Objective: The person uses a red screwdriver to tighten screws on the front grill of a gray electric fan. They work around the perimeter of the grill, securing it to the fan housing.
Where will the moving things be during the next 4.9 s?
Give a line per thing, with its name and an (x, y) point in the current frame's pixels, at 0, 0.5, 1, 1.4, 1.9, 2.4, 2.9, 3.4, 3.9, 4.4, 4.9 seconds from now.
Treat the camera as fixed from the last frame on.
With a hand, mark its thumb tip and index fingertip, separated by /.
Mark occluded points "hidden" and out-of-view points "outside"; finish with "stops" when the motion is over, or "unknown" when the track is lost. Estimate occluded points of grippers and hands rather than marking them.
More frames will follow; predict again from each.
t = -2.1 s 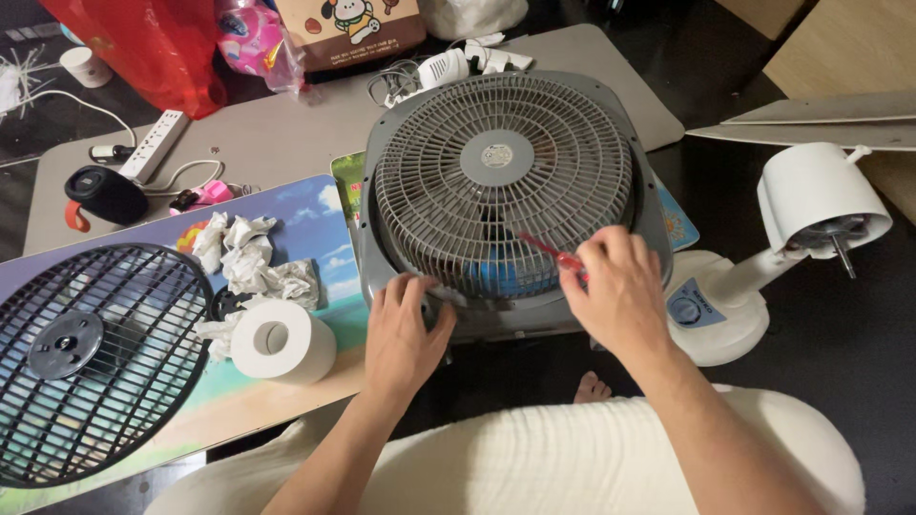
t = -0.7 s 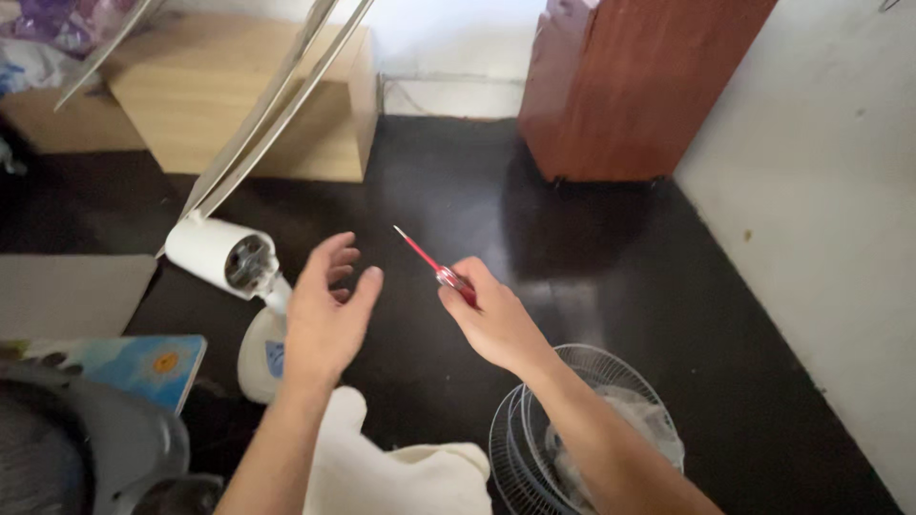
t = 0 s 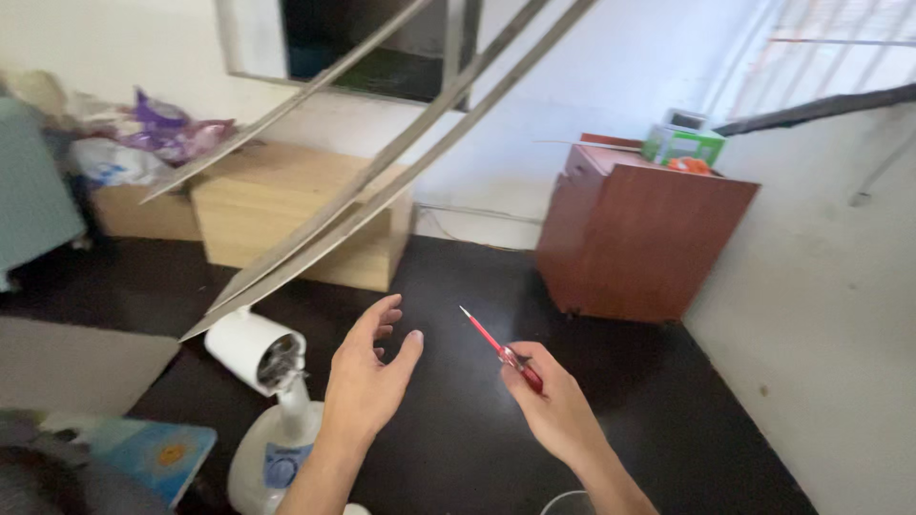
red screwdriver: (510, 356) (350, 390) (107, 509) outside outside outside outside outside outside outside outside
left hand: (415, 337)/(393, 297) (226, 382)/(193, 337) outside outside outside outside outside unknown
right hand: (506, 369)/(506, 360) (350, 411)/(357, 397) outside/(128, 493) outside outside outside outside unknown

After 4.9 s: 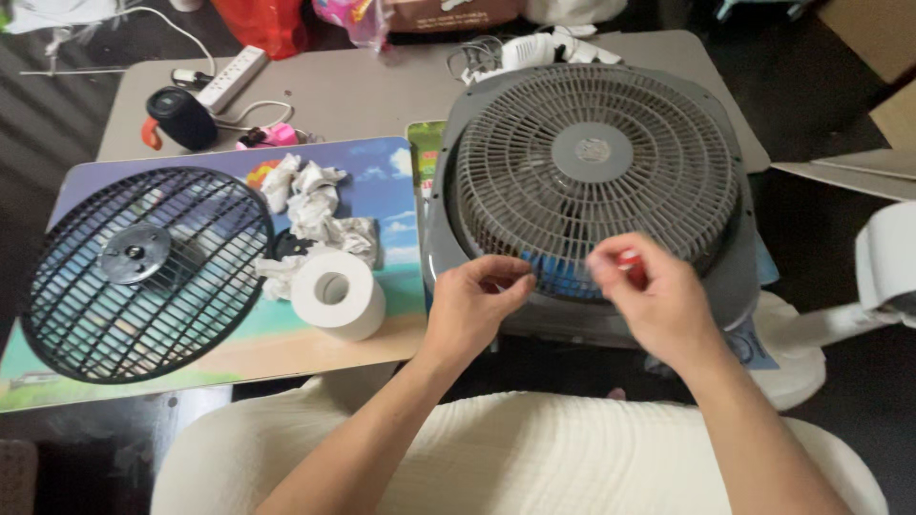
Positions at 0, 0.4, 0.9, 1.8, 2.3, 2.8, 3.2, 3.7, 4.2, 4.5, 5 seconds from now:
red screwdriver: (621, 266) (589, 290) (598, 306) (600, 314) (595, 315) (596, 315) (680, 305) (629, 299) (626, 300) (625, 300) (630, 295)
left hand: (530, 279)/(526, 268) (555, 301)/(549, 258) (560, 337)/(564, 307) (563, 298)/(576, 308) (568, 305)/(581, 306) (569, 304)/(569, 303) (561, 310)/(536, 310) (561, 306)/(539, 313) (564, 309)/(547, 315) (560, 306)/(551, 310) (561, 309)/(554, 300)
right hand: (593, 261)/(594, 259) (565, 292)/(565, 277) (590, 310)/(589, 291) (587, 314)/(591, 293) (583, 313)/(585, 297) (584, 312)/(579, 298) (657, 277)/(667, 280) (608, 285)/(628, 286) (604, 286)/(625, 290) (604, 287)/(624, 288) (614, 280)/(635, 282)

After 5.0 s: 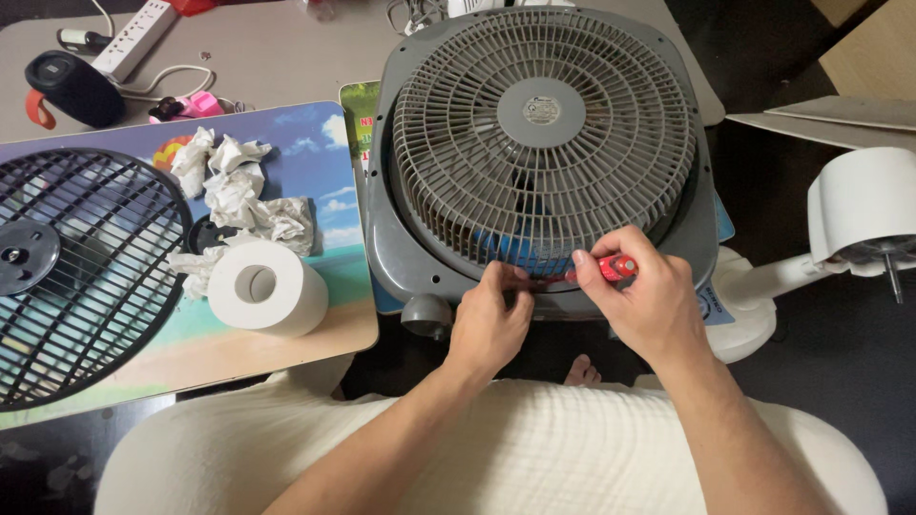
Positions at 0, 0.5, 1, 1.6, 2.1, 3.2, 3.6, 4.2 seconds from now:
left hand: (523, 288)/(516, 278) (525, 296)/(522, 289) (520, 297)/(521, 282) (527, 301)/(526, 278) (525, 300)/(524, 276) (530, 312)/(530, 285) (520, 304)/(519, 278) (528, 307)/(525, 282)
right hand: (578, 255)/(600, 256) (581, 253)/(603, 255) (575, 253)/(598, 253) (574, 252)/(597, 253) (574, 252)/(596, 253) (562, 248)/(587, 247) (559, 253)/(583, 251) (563, 256)/(587, 254)

